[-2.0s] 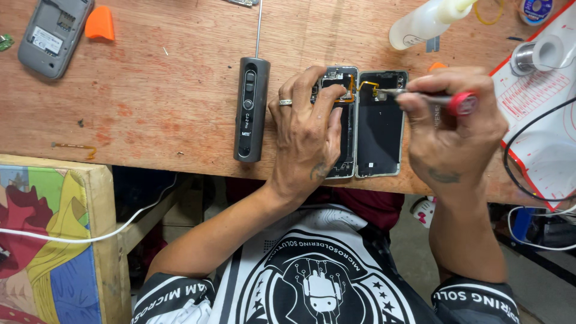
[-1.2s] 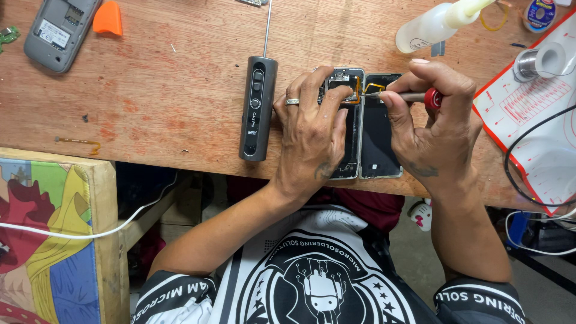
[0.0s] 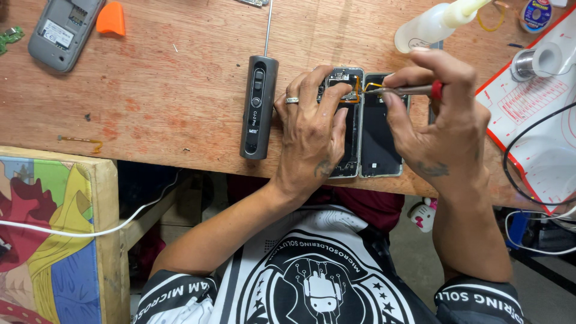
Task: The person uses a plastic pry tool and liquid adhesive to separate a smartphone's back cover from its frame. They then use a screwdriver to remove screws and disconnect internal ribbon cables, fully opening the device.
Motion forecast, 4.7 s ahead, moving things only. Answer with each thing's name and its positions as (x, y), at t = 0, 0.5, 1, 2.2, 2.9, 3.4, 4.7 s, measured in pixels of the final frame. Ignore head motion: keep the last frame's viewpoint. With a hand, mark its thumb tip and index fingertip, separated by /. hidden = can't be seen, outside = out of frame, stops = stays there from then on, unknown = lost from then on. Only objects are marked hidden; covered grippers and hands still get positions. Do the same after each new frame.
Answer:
red-capped precision screwdriver: (408, 90) (442, 94) (379, 108) (356, 96) (382, 103) (393, 113) (375, 88)
left hand: (343, 115)/(348, 87) (352, 116)/(341, 74) (337, 127)/(326, 87) (334, 127)/(326, 85) (334, 127)/(323, 84) (335, 129)/(322, 86) (342, 128)/(317, 74)
right hand: (389, 89)/(427, 51) (420, 97)/(469, 64) (376, 108)/(380, 103) (359, 105)/(370, 92) (381, 111)/(392, 98) (394, 118)/(395, 108) (356, 85)/(391, 64)

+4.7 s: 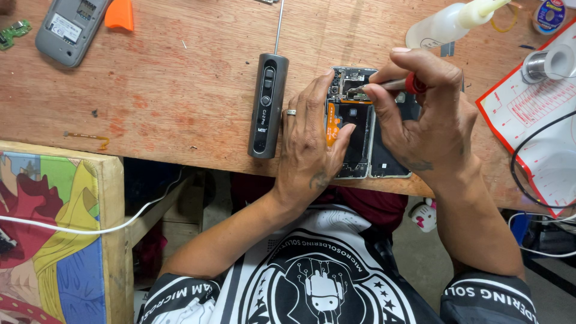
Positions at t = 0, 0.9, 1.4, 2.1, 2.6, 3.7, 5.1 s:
red-capped precision screwdriver: (389, 86) (403, 81) (440, 77) (389, 92) (378, 94) (363, 88) (366, 96)
right hand: (368, 83)/(406, 62) (382, 83)/(416, 56) (413, 81)/(478, 53) (368, 92)/(406, 68) (357, 94)/(390, 66) (357, 105)/(370, 55) (357, 106)/(372, 74)

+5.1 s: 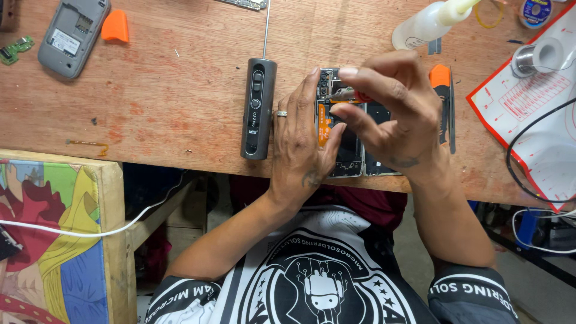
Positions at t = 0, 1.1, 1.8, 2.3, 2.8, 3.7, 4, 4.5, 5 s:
red-capped precision screwdriver: (347, 95) (375, 87) (472, 106) (468, 103) (353, 87) (343, 83) (340, 82) (340, 80) (353, 67)
left hand: (340, 126)/(312, 71) (342, 119)/(319, 70) (390, 121)/(392, 120) (350, 126)/(344, 100) (348, 146)/(338, 125) (345, 143)/(334, 123) stops
right hand: (340, 105)/(351, 74) (363, 95)/(395, 53) (455, 111)/(518, 78) (451, 108)/(526, 75) (348, 90)/(365, 56) (337, 87)/(347, 53) (334, 85)/(343, 51) (333, 82)/(345, 49) (342, 72)/(362, 39)

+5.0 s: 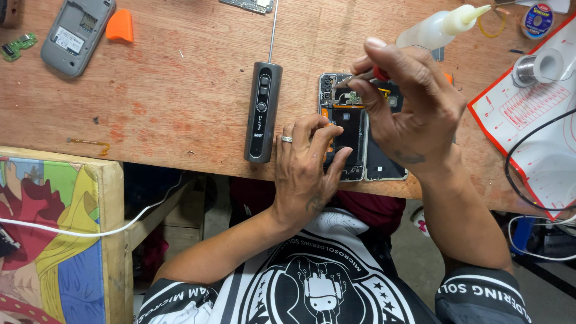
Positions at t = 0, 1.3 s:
red-capped precision screwdriver: (363, 77) (341, 72)
right hand: (351, 81)/(374, 50) (334, 74)/(348, 43)

